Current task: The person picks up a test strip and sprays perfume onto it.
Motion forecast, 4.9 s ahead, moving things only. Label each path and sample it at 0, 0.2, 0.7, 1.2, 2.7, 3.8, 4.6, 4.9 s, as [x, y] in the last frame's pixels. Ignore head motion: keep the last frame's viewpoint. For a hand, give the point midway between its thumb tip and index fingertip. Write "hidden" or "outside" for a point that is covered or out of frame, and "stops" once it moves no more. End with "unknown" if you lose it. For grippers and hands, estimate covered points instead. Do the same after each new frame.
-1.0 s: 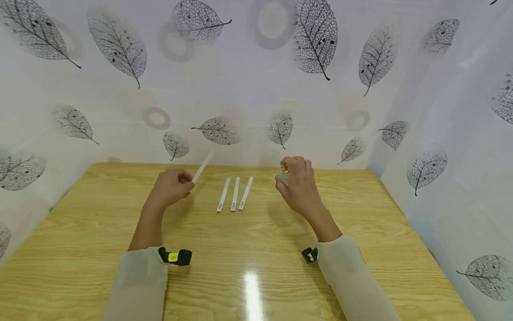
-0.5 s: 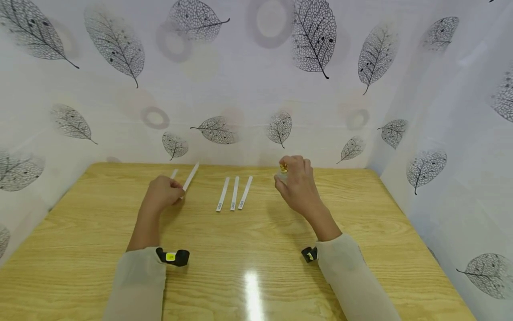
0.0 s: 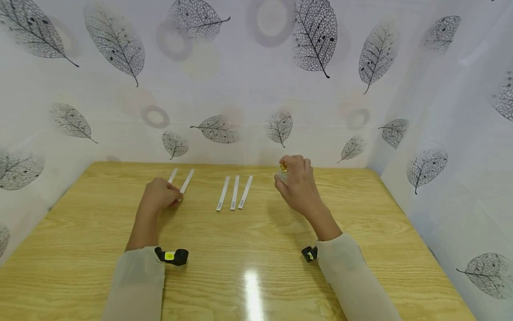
white paper test strip: [223, 193] [223, 193] [223, 193] [223, 193] [224, 192] [231, 195] [239, 176] [248, 171]
left hand: [180, 197] [179, 197] [179, 192] [199, 192] [218, 211] [216, 205] [227, 189] [233, 188]

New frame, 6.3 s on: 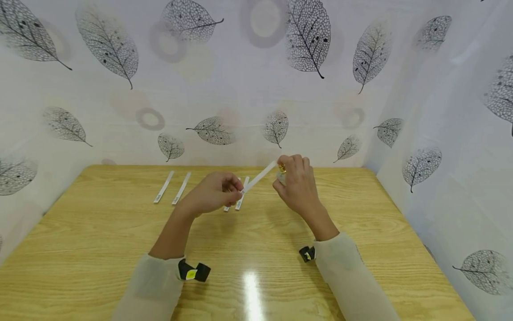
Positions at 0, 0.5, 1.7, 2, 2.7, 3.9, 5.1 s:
white paper test strip: [259, 177] [259, 178] [258, 179] [258, 178] [258, 178] [213, 175] [200, 184]
left hand: [241, 194] [242, 195] [241, 195] [240, 195] [241, 195] [203, 189] [190, 197]

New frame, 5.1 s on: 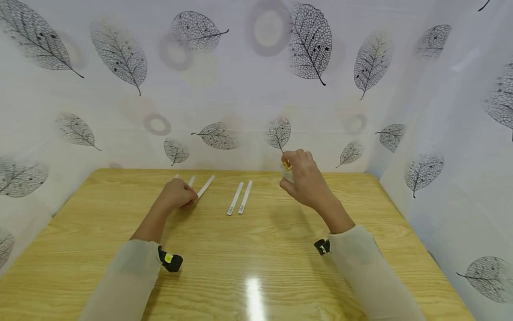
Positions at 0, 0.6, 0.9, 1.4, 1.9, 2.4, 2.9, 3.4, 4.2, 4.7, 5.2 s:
white paper test strip: [235, 198] [235, 198] [235, 198] [235, 196] [239, 197] [240, 197] [243, 199] [245, 201] [247, 199] [256, 190] [259, 186]
left hand: [194, 200] [197, 196] [210, 199] [226, 214] [226, 215] [227, 215] [226, 214] [226, 215] [233, 209] [243, 205] [246, 203]
right hand: [284, 169] [284, 169] [284, 167] [284, 168] [284, 169] [284, 172] [284, 173] [284, 174] [281, 179] stops

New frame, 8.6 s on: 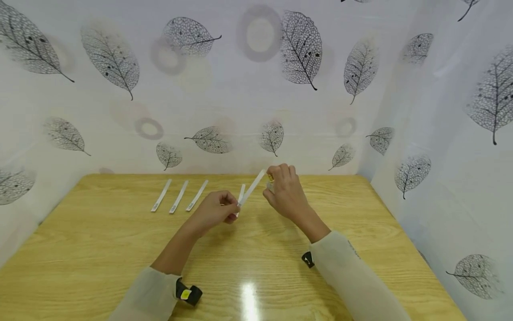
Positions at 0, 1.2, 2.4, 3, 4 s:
small glass perfume bottle with gold sprayer: [271, 185] [269, 185] [266, 188] [262, 190] [262, 192]
white paper test strip: [252, 187] [252, 188] [224, 182] [221, 194] [216, 196]
left hand: [238, 208] [239, 209] [215, 201] [212, 205] [208, 205]
right hand: [268, 180] [266, 180] [263, 183] [258, 186] [258, 187]

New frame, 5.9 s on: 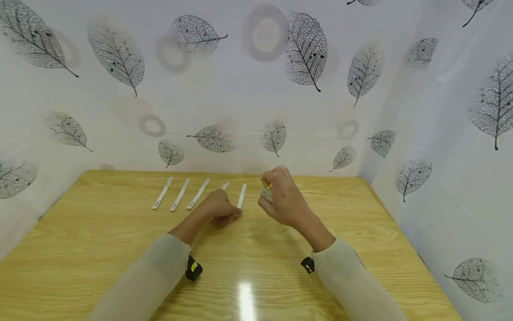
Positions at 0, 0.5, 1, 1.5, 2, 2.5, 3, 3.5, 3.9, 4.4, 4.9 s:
small glass perfume bottle with gold sprayer: [267, 193] [268, 193] [270, 194] [272, 195] [275, 195] [277, 195] [280, 194] stops
white paper test strip: [241, 197] [245, 200] [249, 201] [249, 200] [251, 201] [252, 200] [257, 195] [254, 187] stops
left hand: [236, 216] [234, 219] [235, 218] [235, 213] [236, 212] [237, 208] [239, 201] [235, 197] stops
right hand: [263, 187] [264, 187] [266, 189] [268, 190] [270, 190] [273, 190] [276, 189] stops

